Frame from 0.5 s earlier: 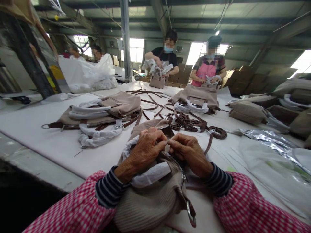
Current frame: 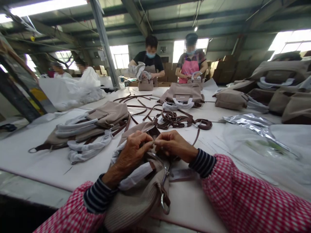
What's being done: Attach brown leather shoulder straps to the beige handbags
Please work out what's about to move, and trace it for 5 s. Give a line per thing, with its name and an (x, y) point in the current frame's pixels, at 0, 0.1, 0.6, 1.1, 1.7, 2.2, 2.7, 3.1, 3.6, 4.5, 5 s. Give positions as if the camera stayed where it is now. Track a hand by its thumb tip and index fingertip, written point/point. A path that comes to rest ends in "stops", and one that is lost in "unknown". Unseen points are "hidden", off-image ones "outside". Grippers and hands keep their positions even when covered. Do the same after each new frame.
beige handbag with wrapped handles: (138, 181) (137, 180) (122, 177) (111, 175) (108, 178) (110, 174) (134, 165) (140, 165) (148, 165) (151, 166) (150, 158)
coiled brown leather strap: (166, 153) (166, 153) (170, 148) (158, 140) (152, 147) hidden hidden hidden hidden hidden hidden
left hand: (152, 142)/(152, 144) (152, 143)/(157, 143) (154, 154)/(150, 162) (143, 152)/(141, 156) (143, 150)/(140, 158) (152, 146)/(148, 153) (150, 142)/(147, 150) (141, 144)/(139, 151) (147, 144)/(153, 146) (148, 150)/(147, 137) (128, 124)/(133, 125)
right hand: (155, 140)/(158, 145) (167, 136)/(166, 139) (178, 155)/(174, 155) (162, 150)/(163, 153) (156, 153)/(159, 155) (147, 148)/(149, 150) (153, 147)/(154, 148) (148, 156)/(146, 151) (142, 145)/(140, 139) (153, 137)/(158, 144) (144, 138)/(143, 128)

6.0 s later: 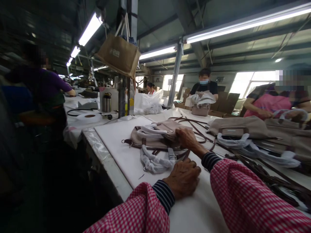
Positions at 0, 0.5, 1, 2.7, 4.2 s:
beige handbag with wrapped handles: (160, 135) (215, 133) outside outside outside
left hand: (199, 180)/(199, 178) (192, 150)/(184, 140) outside outside (293, 231)/(277, 208)
right hand: (181, 136)/(177, 135) (278, 116)/(271, 112) outside/(310, 220) outside unknown

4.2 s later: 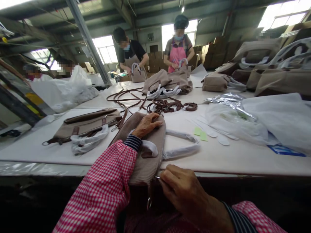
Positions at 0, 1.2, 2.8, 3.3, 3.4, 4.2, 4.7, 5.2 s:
beige handbag with wrapped handles: (143, 148) (136, 146) (153, 145) (147, 146) (144, 146) (147, 141) stops
left hand: (161, 122)/(160, 117) (150, 180)/(161, 153) (176, 105)/(177, 102) (168, 126)/(168, 128) (159, 126)/(160, 128) (149, 124)/(148, 124) (156, 125)/(160, 124) (150, 123)/(153, 124)
right hand: (162, 179)/(163, 189) (168, 120)/(168, 120) (170, 135)/(165, 137) (168, 141)/(166, 143) (170, 144)/(166, 142) (179, 137)/(178, 143) (168, 135)/(167, 135) (163, 122)/(161, 121)

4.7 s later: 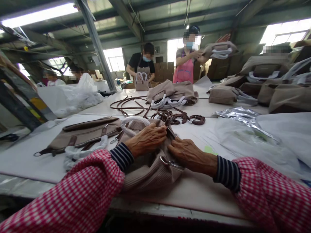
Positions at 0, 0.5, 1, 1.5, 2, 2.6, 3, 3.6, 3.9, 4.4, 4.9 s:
beige handbag with wrapped handles: (148, 159) (148, 161) (146, 164) (150, 165) (148, 163) (149, 167) (147, 161) (148, 168) (147, 165) stops
left hand: (160, 140)/(164, 140) (154, 138)/(157, 139) (150, 135)/(154, 136) (152, 136)/(156, 137) (153, 135)/(157, 135) (165, 150)/(168, 151) (165, 152)/(162, 154) (165, 151)/(164, 155) (159, 150)/(160, 158) (159, 150)/(157, 158) (159, 150)/(157, 159)
right hand: (173, 153)/(172, 153) (168, 137)/(165, 135) (155, 133)/(157, 133) (161, 131)/(162, 133) (163, 147)/(167, 149) (166, 154)/(166, 155) (167, 151)/(166, 152) (173, 152)/(165, 151) (172, 154)/(160, 145) (208, 143)/(200, 142) (213, 150)/(215, 156)

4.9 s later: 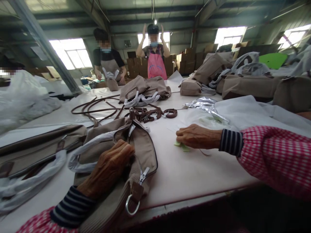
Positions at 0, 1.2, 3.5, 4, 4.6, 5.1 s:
beige handbag with wrapped handles: (117, 172) (120, 178) (101, 171) (103, 179) (102, 182) (99, 183)
small green tag: (179, 144) hidden (128, 152) hidden hidden (120, 155)
left hand: (130, 153)/(128, 163) (138, 156)/(140, 157) unknown
right hand: (184, 141)/(186, 145) (132, 146)/(134, 144) (137, 156)/(136, 155) (130, 156)/(130, 155) (123, 154)/(126, 154) (134, 154)/(125, 158)

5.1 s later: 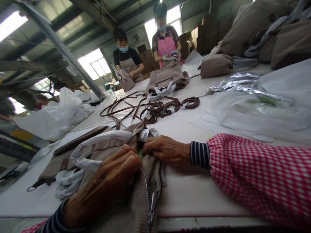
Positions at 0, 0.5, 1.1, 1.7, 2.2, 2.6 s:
beige handbag with wrapped handles: (121, 184) (119, 174) (124, 188) (123, 177) (123, 176) (129, 177)
left hand: (133, 162)/(138, 175) (121, 170)/(136, 158) (138, 142)/(141, 147) (138, 134)/(135, 140) (136, 139)/(135, 143) (138, 144)/(138, 146)
right hand: (154, 153)/(145, 157) (148, 163)/(142, 159) (157, 210)/(158, 200) (167, 199)/(168, 193) (189, 106)/(185, 104) (194, 106)/(193, 103)

